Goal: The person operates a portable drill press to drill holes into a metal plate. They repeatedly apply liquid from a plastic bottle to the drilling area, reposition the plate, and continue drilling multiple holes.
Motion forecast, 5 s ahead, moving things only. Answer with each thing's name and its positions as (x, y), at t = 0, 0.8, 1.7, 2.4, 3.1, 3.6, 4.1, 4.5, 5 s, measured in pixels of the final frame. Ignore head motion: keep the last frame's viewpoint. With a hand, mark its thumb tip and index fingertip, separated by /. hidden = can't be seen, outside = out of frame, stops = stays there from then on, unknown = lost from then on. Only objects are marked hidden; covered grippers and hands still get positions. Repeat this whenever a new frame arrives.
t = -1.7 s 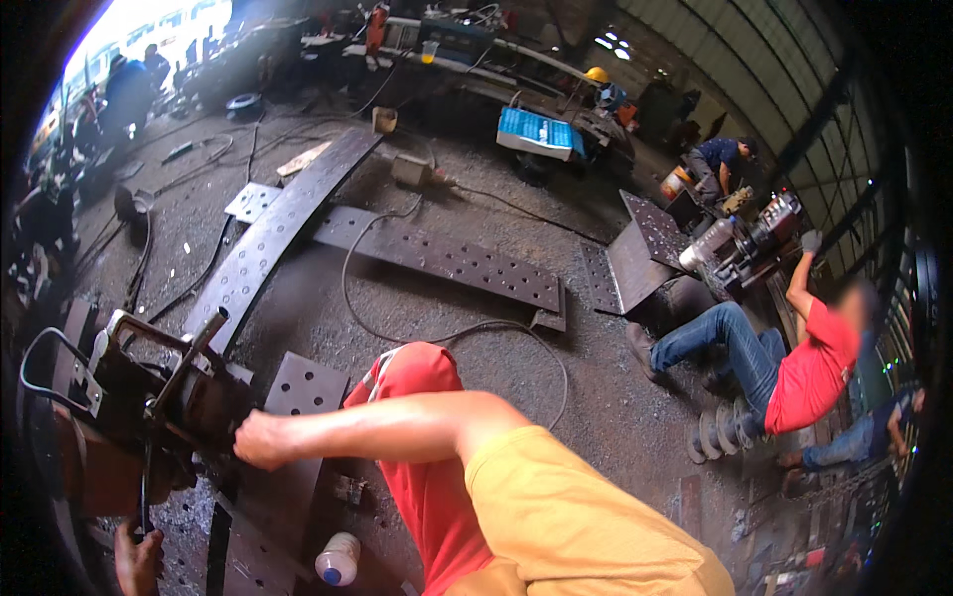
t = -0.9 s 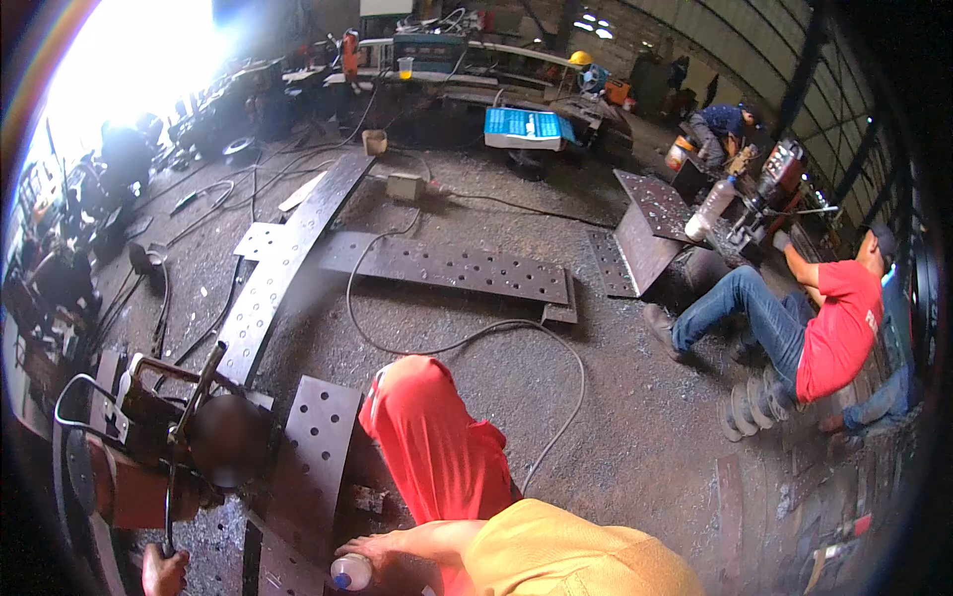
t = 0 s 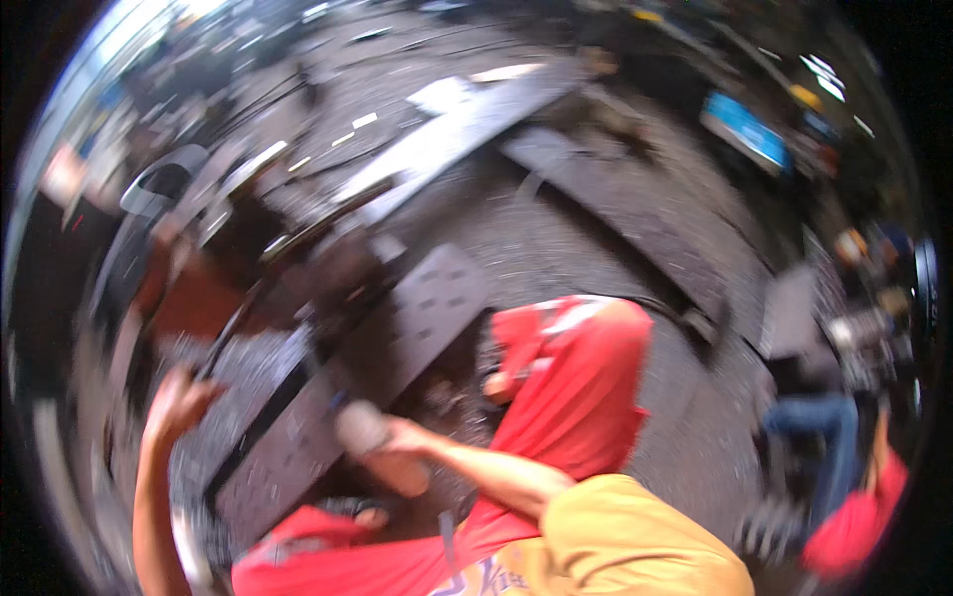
right hand: (373, 452)/(367, 424) (374, 422)/(381, 420) stops

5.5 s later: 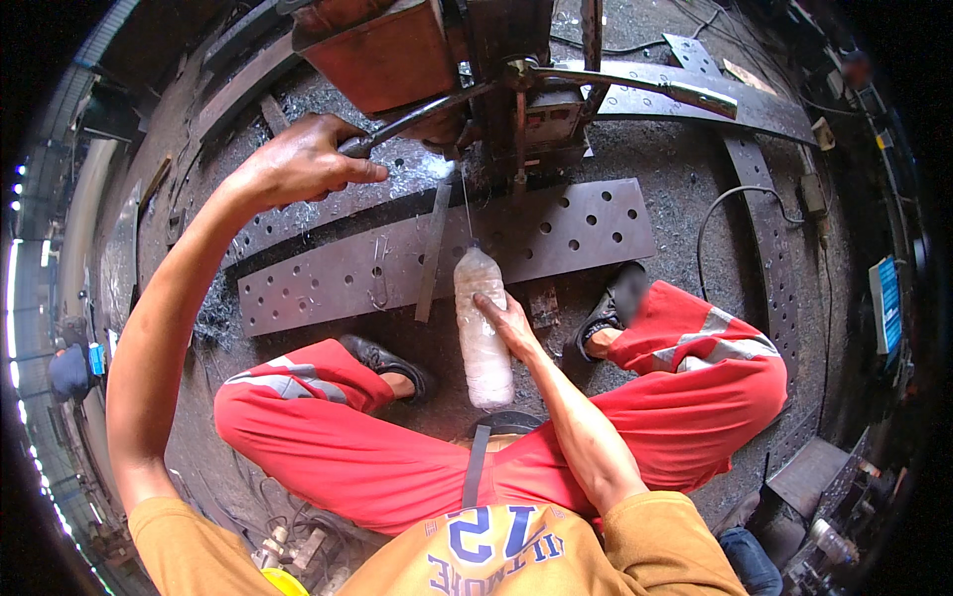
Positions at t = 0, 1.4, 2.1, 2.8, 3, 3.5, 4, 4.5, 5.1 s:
plastic bottle with blue cap: (482, 326) (456, 327) (456, 324) (456, 322) (454, 321) (455, 320) (472, 319) (480, 336) (477, 338)
spoked feed handle of the drill press: (518, 74) (477, 90) (479, 85) (480, 86) (480, 85) (478, 86) stops
right hand: (477, 297)/(481, 292) (462, 347)/(468, 303) unknown

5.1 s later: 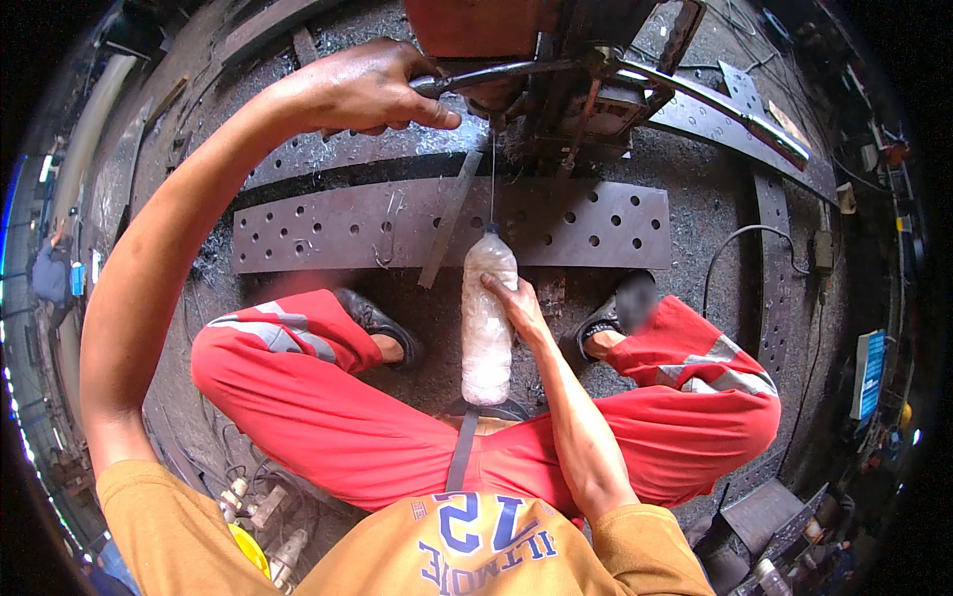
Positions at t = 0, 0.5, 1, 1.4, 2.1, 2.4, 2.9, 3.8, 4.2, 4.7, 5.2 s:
plastic bottle with blue cap: (487, 316) (489, 316) (490, 316) (473, 290) (471, 298) stops
spoked feed handle of the drill press: (602, 61) (601, 61) (600, 60) (592, 51) (572, 47) (599, 46) (613, 76) (587, 51) (604, 68) (619, 92) (624, 102)
bent wire hook: (387, 231) (387, 231) (387, 231) (387, 231) (387, 231) (387, 231) (387, 231) (387, 231) (390, 222) (393, 212) (409, 176)
left hand: (463, 125)/(417, 105) (464, 126)/(419, 106) (470, 126)/(423, 105) (468, 124)/(424, 110) (497, 90)/(436, 111) (330, 87)/(349, 86) (357, 176)/(368, 172) (397, 78)/(423, 47) (403, 76)/(447, 56) (394, 218)/(383, 207) (409, 192)/(407, 188)
right hand: (487, 278)/(492, 282) (488, 279)/(492, 284) (489, 280)/(495, 282) (464, 309)/(482, 269) (521, 251)/(528, 231) (345, 133)/(328, 84) (820, 161)/(825, 154) (658, 168)/(664, 162) (747, 76)/(766, 107) (686, 157)/(692, 159) (681, 168)/(683, 157)

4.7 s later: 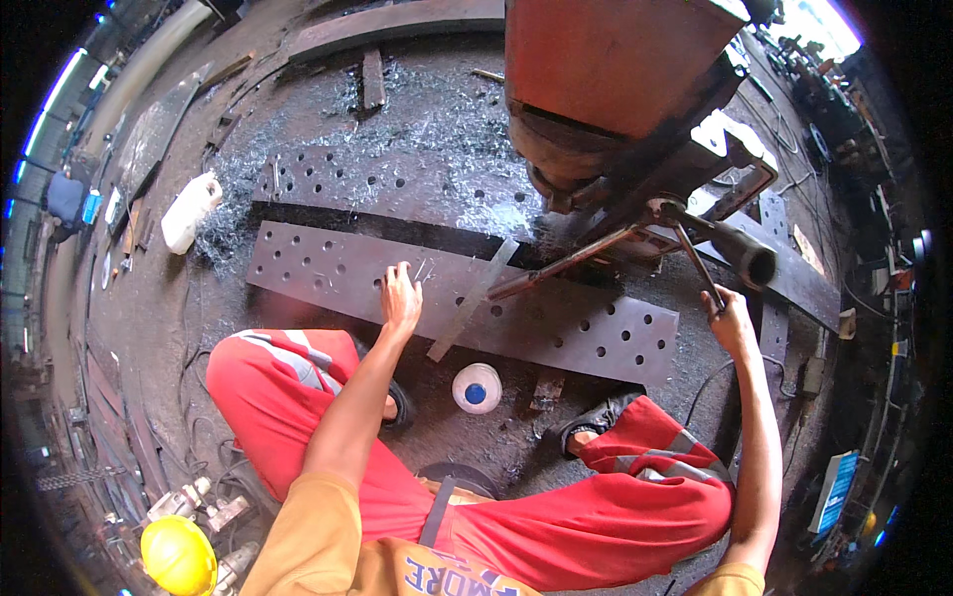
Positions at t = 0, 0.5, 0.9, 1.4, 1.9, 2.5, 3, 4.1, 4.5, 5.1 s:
plastic bottle with blue cap: (476, 389) (476, 389) (476, 389) (476, 389) (476, 389) (476, 389) (476, 389) (476, 389) (476, 389) (490, 354)
spoked feed handle of the drill press: (661, 212) (663, 222) (664, 229) (667, 231) (663, 225) (668, 229) (665, 226) (669, 223) (661, 211) (651, 194)
bent wire hook: (418, 277) (443, 246) (508, 220) (518, 225) (517, 218) (527, 218) (520, 224) (439, 245) (427, 267) (427, 267)
left hand: (417, 282)/(409, 268) (439, 261)/(437, 256) (510, 224)/(504, 220) (516, 237)/(519, 221) (513, 226)/(512, 225) (521, 228)/(517, 229) (517, 225)/(510, 224) (437, 264)/(430, 263) (436, 324)/(427, 319) (506, 350)/(485, 316)
right hand: (707, 294)/(711, 294) (699, 304)/(703, 290) (697, 301)/(700, 293) (698, 303)/(705, 292) (700, 298)/(707, 287) (695, 303)/(703, 294) (702, 300)/(703, 298) (705, 297)/(709, 306) (699, 288)/(703, 293) (737, 291)/(741, 284)

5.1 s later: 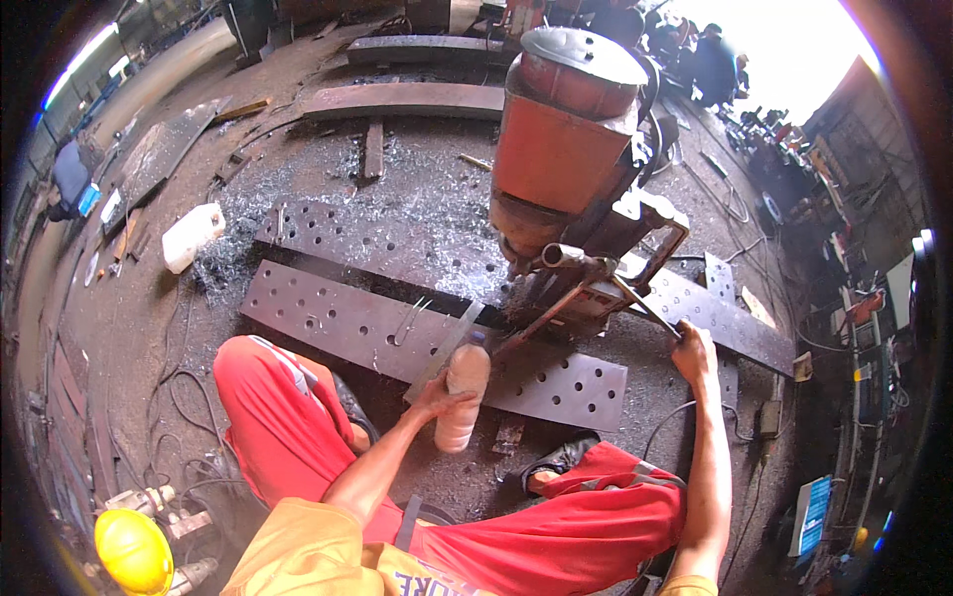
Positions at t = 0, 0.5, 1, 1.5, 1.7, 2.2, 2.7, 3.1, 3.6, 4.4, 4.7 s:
plastic bottle with blue cap: (463, 395) (467, 397) (461, 384) (462, 385) (461, 385) (464, 386) (464, 389) (476, 403) (464, 424) stops
spoked feed handle of the drill press: (603, 267) (604, 271) (604, 271) (611, 276) (607, 272) (606, 272) (607, 272) (605, 271) (610, 275) (580, 262) (583, 258)
left hand: (476, 396)/(458, 369) (482, 364)/(472, 378) (480, 351)/(480, 369) (484, 351)/(480, 370) (480, 351)/(475, 368) (482, 352)/(477, 367) (485, 369)/(468, 366) (484, 418)/(470, 390) (453, 429)/(458, 400) (429, 231)/(433, 250) (453, 280)/(448, 284)
right hand: (675, 338)/(679, 332) (677, 335)/(681, 330) (679, 336)/(682, 329) (682, 340)/(685, 333) (681, 338)/(683, 329) (683, 340)/(683, 330) (682, 338)/(684, 330) (679, 339)/(680, 327) (725, 261)/(731, 254) (688, 279)/(702, 244) (656, 297)/(670, 282)

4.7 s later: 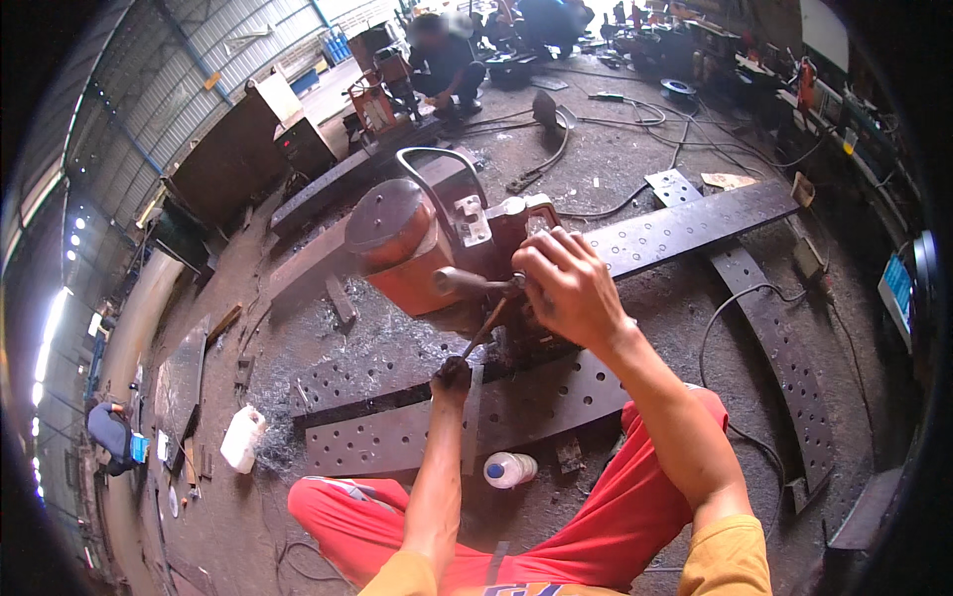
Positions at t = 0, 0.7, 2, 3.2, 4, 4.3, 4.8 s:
left hand: (457, 362)/(454, 367) (522, 368)/(530, 363) (438, 366)/(427, 355) stops
right hand: (541, 289)/(540, 270) (593, 286)/(585, 268) (581, 384)/(571, 354) (589, 381)/(576, 351) stops

